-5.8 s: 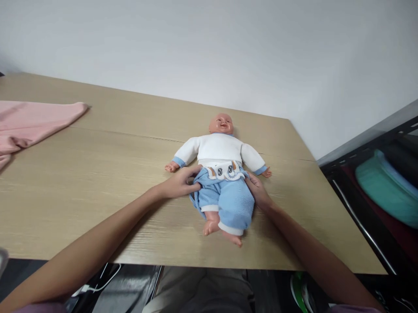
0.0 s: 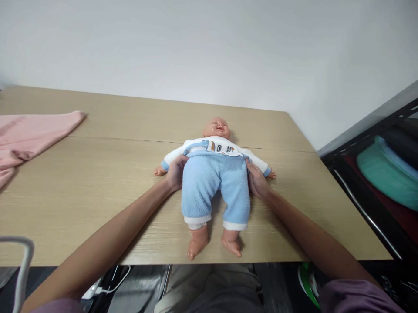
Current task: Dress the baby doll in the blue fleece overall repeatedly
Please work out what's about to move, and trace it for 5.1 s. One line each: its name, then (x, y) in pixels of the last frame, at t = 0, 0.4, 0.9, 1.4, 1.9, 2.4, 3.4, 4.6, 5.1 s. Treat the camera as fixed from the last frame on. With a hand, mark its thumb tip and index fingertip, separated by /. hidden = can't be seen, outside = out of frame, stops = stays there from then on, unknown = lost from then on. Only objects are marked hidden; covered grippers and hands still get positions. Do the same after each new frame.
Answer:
left hand: (192, 159)/(189, 162) (192, 154)/(191, 156) (193, 149)/(192, 154) (190, 148)/(187, 151) (190, 149)/(188, 151) (189, 150)/(186, 152) (176, 154)/(176, 153) unknown
right hand: (246, 158)/(240, 158) (246, 159)/(245, 159) (239, 154)/(240, 157) (247, 154)/(242, 156) (238, 159)/(241, 160) (189, 142)/(182, 137) (197, 145)/(185, 144) (209, 144)/(220, 143) (214, 143)/(223, 144)

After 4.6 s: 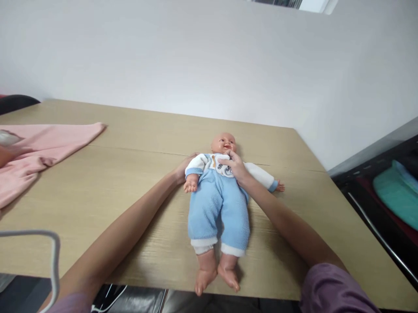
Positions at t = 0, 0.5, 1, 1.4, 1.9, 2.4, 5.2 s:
right hand: (217, 160)/(227, 158) (221, 159)/(231, 159) (223, 159)/(232, 158) (223, 158)/(232, 157) (245, 167)/(248, 164) (268, 187)/(273, 177) unknown

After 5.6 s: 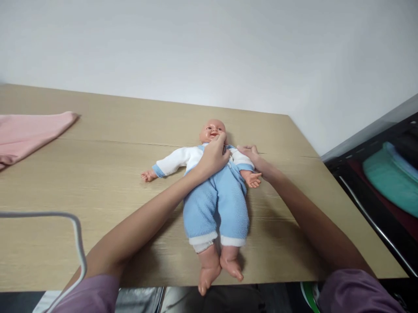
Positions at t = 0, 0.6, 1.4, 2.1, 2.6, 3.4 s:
left hand: (224, 150)/(227, 147) (231, 149)/(230, 145) (238, 159)/(235, 154) (249, 171)/(250, 166) (245, 221)/(237, 194) (200, 268)/(194, 233)
right hand: (236, 154)/(241, 148) (261, 164)/(262, 155) (242, 170)/(246, 170) (256, 171)/(258, 157) (253, 174)/(248, 164) (252, 174)/(254, 155)

